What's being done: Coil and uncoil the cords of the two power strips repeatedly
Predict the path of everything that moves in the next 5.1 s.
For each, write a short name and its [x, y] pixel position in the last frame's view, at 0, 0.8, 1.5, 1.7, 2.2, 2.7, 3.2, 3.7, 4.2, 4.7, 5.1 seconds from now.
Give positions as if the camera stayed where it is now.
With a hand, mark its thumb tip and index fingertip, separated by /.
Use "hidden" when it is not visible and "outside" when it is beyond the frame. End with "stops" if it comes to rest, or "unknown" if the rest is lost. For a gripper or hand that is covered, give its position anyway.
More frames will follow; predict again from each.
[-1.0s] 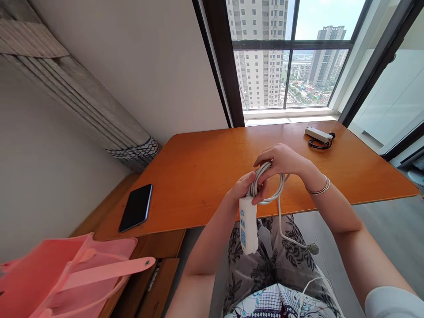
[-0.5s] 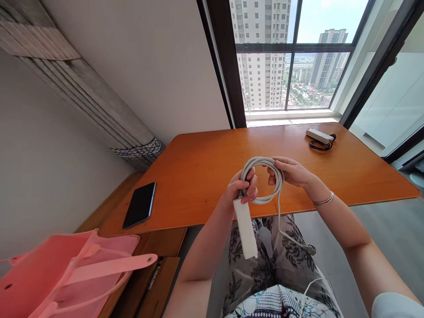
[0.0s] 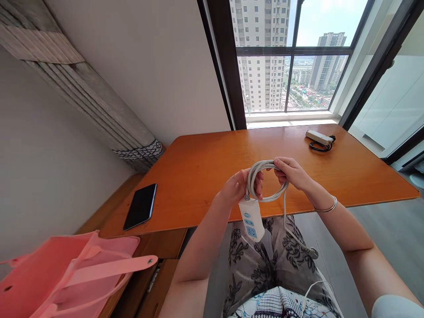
white power strip with light grey cord: [251, 217] [259, 231] [248, 198] [249, 205] [255, 198] [258, 203] [259, 179] [266, 179] [254, 236] [254, 226] [255, 221]
left hand: [249, 174]/[260, 181] [247, 160]/[250, 179] [192, 147]/[210, 161] [200, 148]/[217, 164] [212, 151]/[230, 168] [241, 171]/[249, 178] [265, 181]/[265, 186] [266, 181]/[260, 195] [249, 176]/[253, 192] [249, 168]/[252, 184] [248, 166]/[252, 182]
right hand: [273, 158]/[269, 170] [279, 164]/[269, 176] [291, 187]/[284, 175] [293, 181]/[285, 172] [283, 197]/[269, 187] [268, 225]/[255, 201] [280, 252]/[259, 208] [290, 177]/[281, 173] [271, 182]/[277, 151] [272, 181]/[272, 168] [283, 177]/[273, 166]

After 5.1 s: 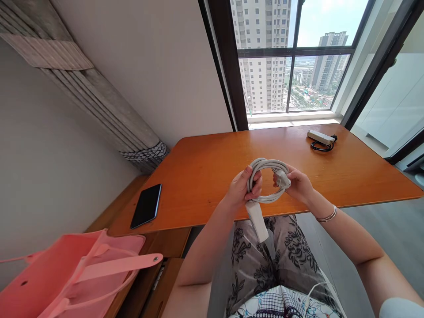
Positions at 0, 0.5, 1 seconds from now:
right hand: [284, 177]/[275, 166] [276, 183]/[276, 158] [280, 179]/[274, 162]

